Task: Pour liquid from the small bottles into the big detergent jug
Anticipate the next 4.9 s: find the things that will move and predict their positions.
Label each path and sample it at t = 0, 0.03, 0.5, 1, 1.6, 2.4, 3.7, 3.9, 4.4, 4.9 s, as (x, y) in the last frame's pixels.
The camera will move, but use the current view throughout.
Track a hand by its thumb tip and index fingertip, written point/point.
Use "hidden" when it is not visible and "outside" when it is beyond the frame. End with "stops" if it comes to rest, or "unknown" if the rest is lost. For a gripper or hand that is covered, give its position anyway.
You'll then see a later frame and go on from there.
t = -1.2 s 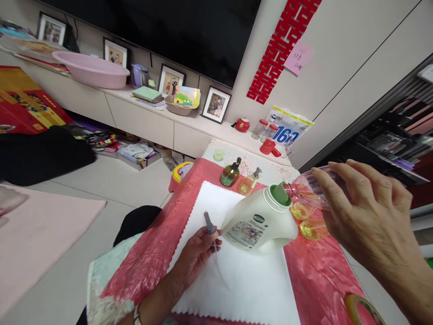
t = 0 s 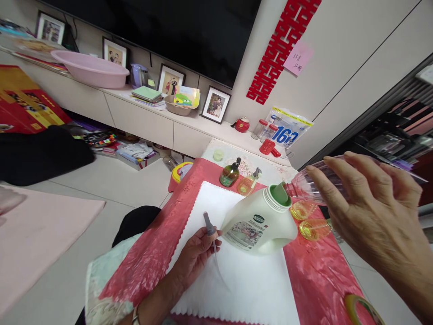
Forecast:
clear pink bottle: (321, 183) (321, 183) (318, 184) (349, 246) (259, 290) (241, 296) (233, 304) (228, 304) (223, 306) (223, 292)
grey and pink spray head: (210, 227) (210, 228) (210, 229) (208, 225) (191, 220) (218, 251) (222, 246) (218, 246) (212, 237) (209, 229)
left hand: (215, 236)/(215, 230) (215, 236)/(215, 229) (215, 236)/(216, 230) (214, 236)/(212, 229) (200, 228)/(198, 219) (227, 275)/(226, 251) (231, 268)/(233, 256) (228, 267)/(230, 258) (219, 254)/(221, 247) (213, 250)/(218, 243)
right hand: (329, 190)/(311, 168) (329, 190)/(311, 167) (330, 189)/(310, 170) (326, 271)/(335, 223) (263, 301)/(262, 268) (232, 311)/(247, 265) (239, 317)/(238, 271) (235, 320)/(235, 271) (247, 283)/(223, 269) (246, 297)/(227, 273)

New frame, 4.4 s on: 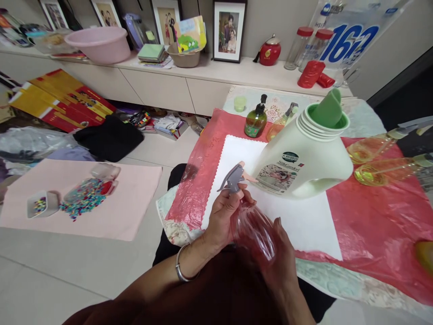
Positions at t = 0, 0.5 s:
clear pink bottle: (254, 233) (253, 224)
grey and pink spray head: (234, 179) (228, 171)
right hand: (277, 219)/(253, 208) (276, 229)/(257, 210)

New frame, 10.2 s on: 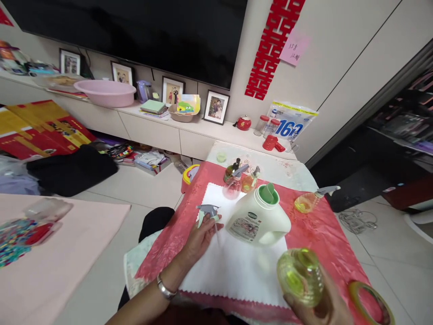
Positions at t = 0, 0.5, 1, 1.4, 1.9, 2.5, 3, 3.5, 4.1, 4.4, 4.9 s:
ribbed yellow bottle: hidden (316, 223) (307, 206) (303, 201) (301, 198) (301, 198) (301, 196) stops
left hand: (215, 218)/(215, 213) (216, 226)/(216, 221) stops

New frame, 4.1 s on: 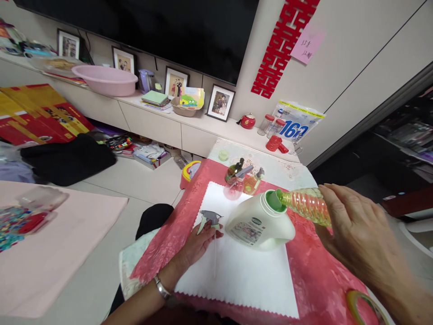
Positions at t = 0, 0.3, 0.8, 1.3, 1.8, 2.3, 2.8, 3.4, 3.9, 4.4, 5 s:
ribbed yellow bottle: (310, 205) (310, 205) (309, 203) (309, 202) (308, 200) (308, 199) (308, 197) stops
right hand: (324, 215)/(320, 190) (324, 213)/(320, 189) (323, 212)/(319, 189) (321, 209)/(320, 187) (321, 204)/(318, 186) (322, 202)/(319, 183) (321, 201)/(317, 181) (326, 200)/(315, 180) (331, 203)/(315, 179) (338, 204)/(316, 179) (341, 208)/(316, 178)

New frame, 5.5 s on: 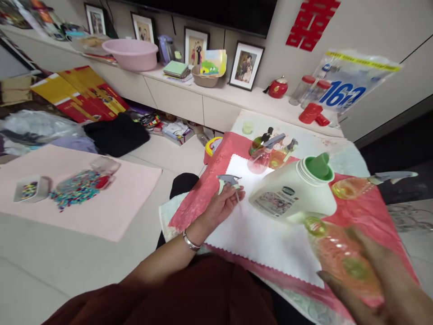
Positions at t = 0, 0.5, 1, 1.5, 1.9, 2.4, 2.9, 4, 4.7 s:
ribbed yellow bottle: (340, 255) (266, 244) (258, 240) (256, 235) (255, 236) (250, 243) (247, 238) (243, 231) (246, 236)
grey and pale green spray head: (229, 181) (208, 175) (215, 177) (237, 198) (239, 200) (240, 197) (234, 192) (227, 186) (231, 188)
left hand: (237, 187)/(235, 185) (220, 179)/(214, 181) (230, 185)/(223, 180) (248, 210)/(245, 198) (250, 213)/(249, 201) (247, 212)/(251, 202) (242, 205)/(240, 198) (235, 197)/(237, 189) (238, 201)/(239, 194)
right hand: (335, 267)/(353, 225) (265, 253)/(276, 228) (254, 250)/(267, 224) (248, 243)/(264, 220) (248, 242)/(264, 220) (260, 248)/(250, 225) (266, 234)/(248, 220) (260, 243)/(250, 221) (267, 238)/(239, 238)

